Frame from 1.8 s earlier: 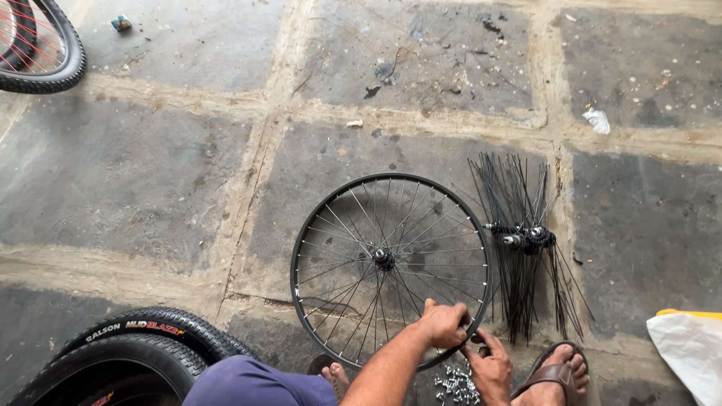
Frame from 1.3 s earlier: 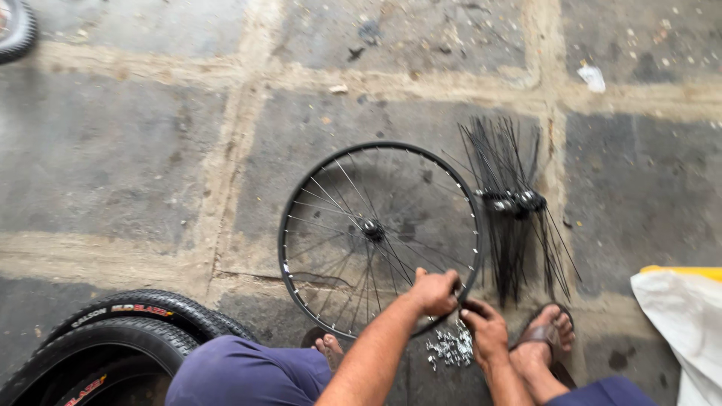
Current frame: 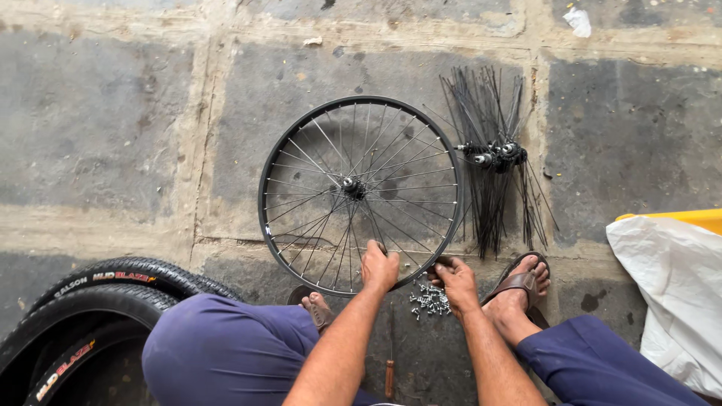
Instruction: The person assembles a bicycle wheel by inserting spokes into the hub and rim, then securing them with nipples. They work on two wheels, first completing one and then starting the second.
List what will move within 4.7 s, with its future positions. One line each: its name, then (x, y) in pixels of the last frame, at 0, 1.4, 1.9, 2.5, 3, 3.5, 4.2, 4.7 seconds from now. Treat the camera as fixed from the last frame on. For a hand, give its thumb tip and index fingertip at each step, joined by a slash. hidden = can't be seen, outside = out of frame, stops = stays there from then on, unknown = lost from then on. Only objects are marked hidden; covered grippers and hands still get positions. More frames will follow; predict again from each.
left hand: (394, 244)/(382, 241) (435, 247)/(429, 242) (435, 246)/(430, 241) (434, 246)/(430, 242) (439, 258)/(441, 246) (448, 257)/(448, 237) stops
right hand: (435, 262)/(433, 255) (453, 273)/(455, 268) (451, 273)/(451, 268) (449, 271)/(449, 267) (454, 262)/(458, 255) (444, 264)/(451, 252) stops

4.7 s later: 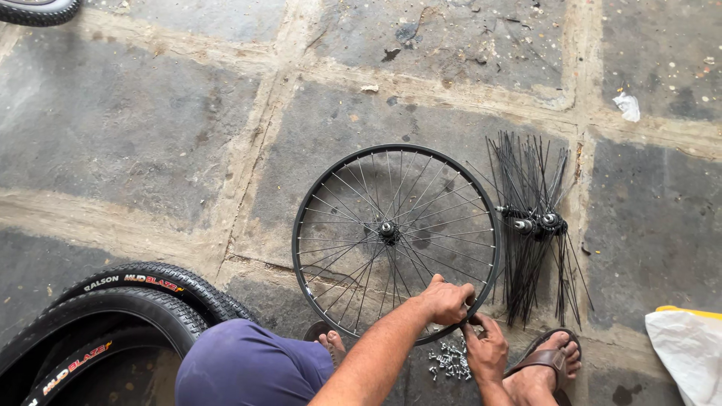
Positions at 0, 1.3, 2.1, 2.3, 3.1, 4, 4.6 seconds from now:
laced black bicycle wheel: (395, 242) (392, 241) (392, 242) (394, 241) (428, 318) (483, 307) outside
left hand: (471, 315)/(474, 301) (467, 312)/(470, 301) (464, 306)/(474, 296) (457, 308)/(468, 299) (415, 266)/(401, 236) (431, 313)/(433, 284) (328, 299)/(316, 257)
right hand: (465, 324)/(473, 313) (461, 326)/(469, 316) (457, 352)/(454, 336) (461, 340)/(459, 327) (502, 270)/(492, 260) (461, 254)/(466, 252) (518, 247)/(510, 227)

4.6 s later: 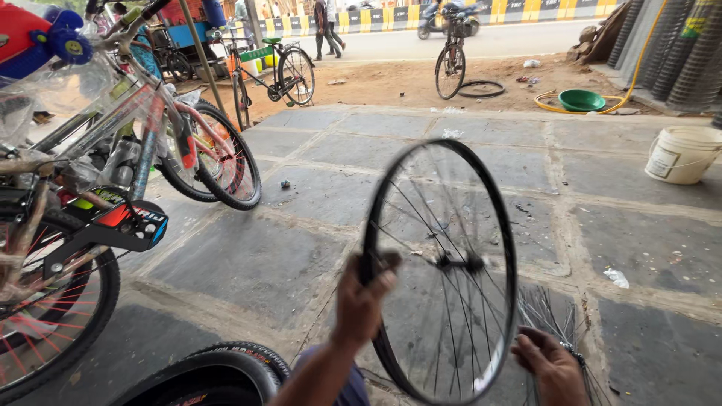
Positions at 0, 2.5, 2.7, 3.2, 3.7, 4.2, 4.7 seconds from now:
laced black bicycle wheel: (441, 270) hidden (200, 366) stops
bare black wheel rim: hidden hidden hidden outside (463, 296) (434, 307) (432, 315)
right hand: (525, 345)/(520, 335) outside outside (714, 337)/(716, 325) (481, 283)/(487, 284) (452, 327)/(446, 323) (436, 402)/(433, 395)

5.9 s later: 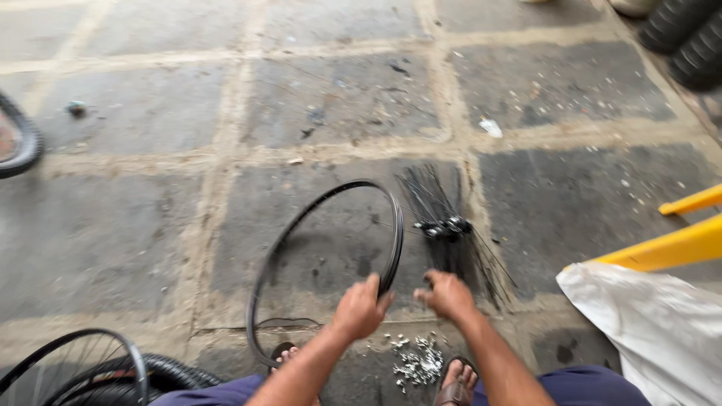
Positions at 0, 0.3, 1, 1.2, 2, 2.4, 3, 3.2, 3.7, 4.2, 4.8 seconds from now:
bare black wheel rim: (325, 274) (312, 283) (315, 283) (317, 276) (324, 269) stops
black hub with loose spokes: (458, 226) (458, 226) (464, 237) (469, 234) (438, 186) (363, 237) (400, 196) (372, 218) (341, 233) (342, 270) (333, 260)
left hand: (393, 292)/(378, 279) (375, 334)/(373, 331) (379, 341)/(382, 333) (385, 336)/(383, 324) (413, 263)/(393, 243) (386, 250)/(348, 208) (328, 220)/(306, 227) (308, 206)/(294, 204) (261, 205)/(251, 197) (278, 227)/(286, 201) (268, 230)/(268, 212)
right hand: (415, 296)/(428, 277) (465, 264)/(489, 251) (461, 264)/(487, 236) (468, 251)/(492, 242) (462, 199)/(459, 168) (404, 231)/(375, 197) (413, 222)/(402, 188) (374, 251)/(374, 213) (370, 263)/(373, 215) (340, 310)/(329, 241) (336, 282)/(341, 266)

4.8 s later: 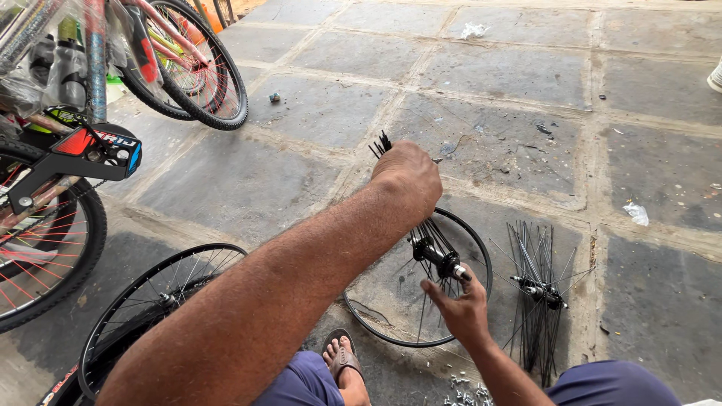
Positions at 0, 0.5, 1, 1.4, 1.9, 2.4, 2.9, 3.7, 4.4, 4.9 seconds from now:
black hub with loose spokes: (438, 258) (439, 270) (446, 267) (439, 276) (414, 282) (417, 321) (434, 320) (423, 302) (436, 304) (438, 305)
left hand: (401, 208)/(404, 197) (396, 206)/(405, 192) (405, 195)/(409, 182) (399, 198)/(397, 186) (350, 233)/(343, 238) (370, 276)/(366, 281) (406, 267)/(404, 263) (431, 331)/(431, 326) (431, 321)/(432, 319) (430, 323)/(434, 322)
right hand: (427, 285)/(434, 275) (444, 295)/(448, 256) (422, 315)/(417, 266) (420, 317)/(411, 284) (456, 314)/(452, 301) (470, 366)/(459, 351) (454, 394)/(450, 393) (441, 361)/(439, 362) (433, 319)/(436, 317) (438, 333)/(444, 327)

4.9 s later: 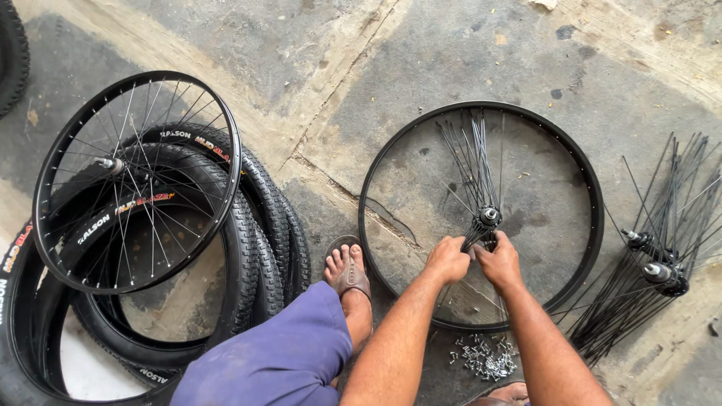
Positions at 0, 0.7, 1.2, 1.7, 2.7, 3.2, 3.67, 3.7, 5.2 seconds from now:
left hand: (471, 251)/(476, 247) (480, 255)/(472, 236) (480, 256)/(479, 243) (491, 256)/(486, 248) (488, 250)/(487, 241) (474, 252)/(465, 225) (469, 246)/(466, 239) (468, 246)/(466, 239) (467, 248)/(458, 231)
right hand: (473, 244)/(484, 236) (471, 234)/(466, 231) (499, 232)/(495, 232) (491, 227)/(507, 225) (490, 236)/(496, 222) (486, 242)/(506, 226) (477, 241)/(486, 231) (479, 240)/(490, 231) (473, 243)/(468, 242)

